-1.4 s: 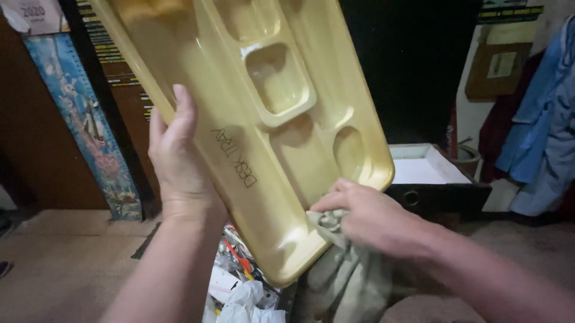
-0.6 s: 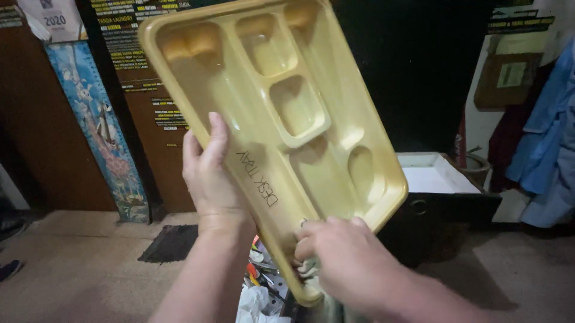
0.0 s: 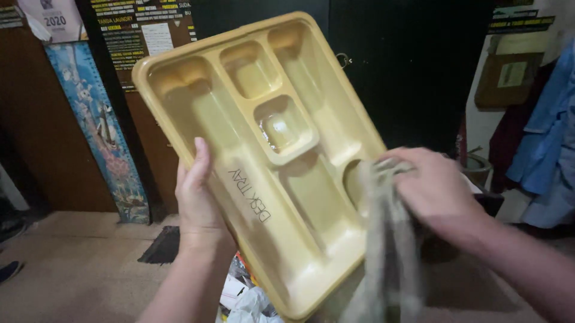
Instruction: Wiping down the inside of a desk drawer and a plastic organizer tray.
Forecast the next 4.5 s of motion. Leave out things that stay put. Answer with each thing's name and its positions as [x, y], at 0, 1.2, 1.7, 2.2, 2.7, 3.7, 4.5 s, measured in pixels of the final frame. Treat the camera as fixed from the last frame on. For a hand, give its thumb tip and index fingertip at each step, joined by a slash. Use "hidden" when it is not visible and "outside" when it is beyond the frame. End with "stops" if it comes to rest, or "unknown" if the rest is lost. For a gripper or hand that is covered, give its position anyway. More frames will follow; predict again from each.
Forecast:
yellow plastic organizer tray: [270, 157] [255, 187] [310, 193] [302, 199] [248, 211] [266, 238] [271, 253]
grey-green cloth rag: [388, 238] hidden hidden hidden [371, 210] [292, 250] [297, 262]
left hand: [197, 137]/[208, 129] [150, 184]/[181, 191] [233, 228]/[238, 229] [220, 221]/[210, 214] [175, 215]/[169, 207] [207, 249]/[195, 213] [197, 235]/[200, 221]

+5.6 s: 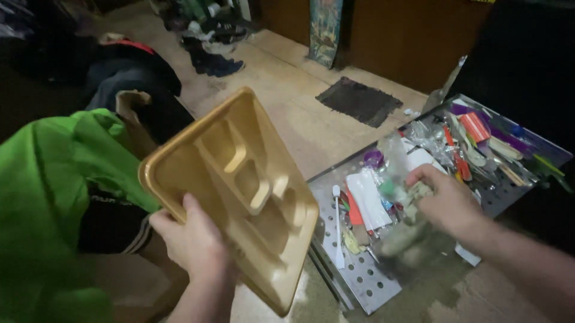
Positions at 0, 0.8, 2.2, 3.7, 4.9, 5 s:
yellow plastic organizer tray: [238, 193] [263, 162] [563, 93] outside outside outside
grey-green cloth rag: [409, 224] [369, 225] hidden hidden hidden hidden
white paper tissue: [467, 251] [467, 251] outside outside outside outside
left hand: [188, 195]/[178, 209] [216, 167]/[198, 169] outside/[448, 0] outside [545, 123]/[512, 104] [486, 70]/[422, 93]
right hand: [424, 205]/[412, 188] [447, 209]/[457, 182] outside outside outside outside

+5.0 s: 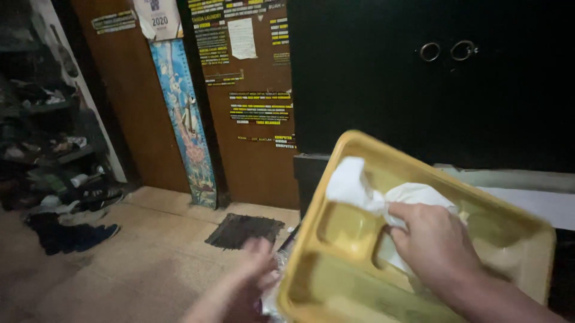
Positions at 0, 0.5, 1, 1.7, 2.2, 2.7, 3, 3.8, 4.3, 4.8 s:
yellow plastic organizer tray: [418, 260] [391, 283] [442, 285] [412, 283] [404, 277] [408, 278] [392, 281] [351, 272] [375, 274] [347, 253]
white paper tissue: [388, 199] [342, 232] [356, 221] [353, 217] [321, 234] [327, 240] [324, 254] [374, 203] [394, 198] [360, 177]
left hand: [267, 238]/[252, 248] [313, 214]/[307, 211] [346, 221]/[328, 213] [271, 185]/[309, 197] [296, 215]/[312, 222] [319, 206]/[337, 223] [300, 203]/[311, 218] [226, 222]/[259, 228] [272, 296]/[279, 276] [304, 248]/[298, 208]
right hand: [389, 230]/[387, 209] [353, 235]/[338, 229] [359, 232]/[332, 207] [358, 208]/[363, 191] [321, 241]/[302, 214] [315, 236]/[316, 214] [320, 230]/[313, 229] [364, 196]/[360, 175] [379, 210]/[370, 198] [371, 189]/[357, 176]

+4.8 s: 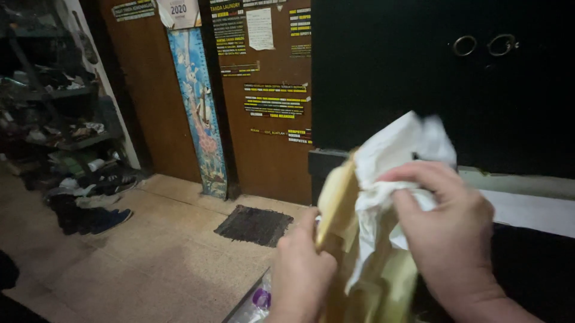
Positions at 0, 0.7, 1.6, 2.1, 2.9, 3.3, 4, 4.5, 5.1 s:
yellow plastic organizer tray: [368, 260] [438, 262] [470, 231] [428, 240] [390, 237] [380, 235] [405, 224] [389, 227] [386, 229]
white paper tissue: [391, 179] [371, 181] [401, 194] [375, 170] [408, 160] [389, 183] [407, 156] [387, 148] [385, 181]
left hand: [323, 252]/[317, 209] [339, 258]/[337, 205] [362, 244]/[343, 187] [327, 251]/[318, 181] [299, 248]/[289, 180] [295, 248]/[287, 189] [315, 243]/[305, 195] [303, 243]/[294, 186] [300, 247]/[293, 198]
right hand: [403, 194]/[387, 178] [388, 215]/[343, 178] [384, 198]/[369, 181] [340, 188]/[329, 178] [360, 176]/[361, 151] [370, 228]/[362, 227] [413, 181]/[396, 170] [383, 156]/[404, 130] [400, 150]/[402, 139]

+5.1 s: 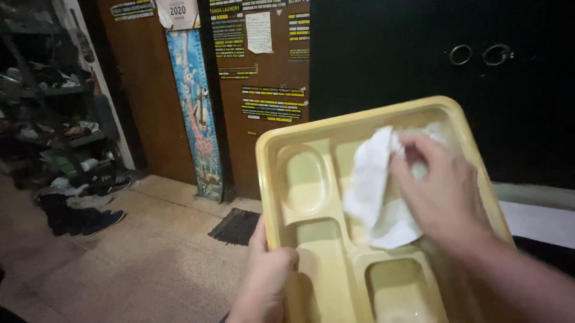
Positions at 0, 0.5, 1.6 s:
yellow plastic organizer tray: [382, 238] [385, 235] [369, 239]
white paper tissue: [382, 188] [423, 196] [354, 186]
left hand: [294, 255]/[288, 203] [308, 242]/[289, 178] [292, 242]/[279, 177]
right hand: [397, 158]/[399, 146] [431, 178]/[419, 158] [359, 195]/[350, 178]

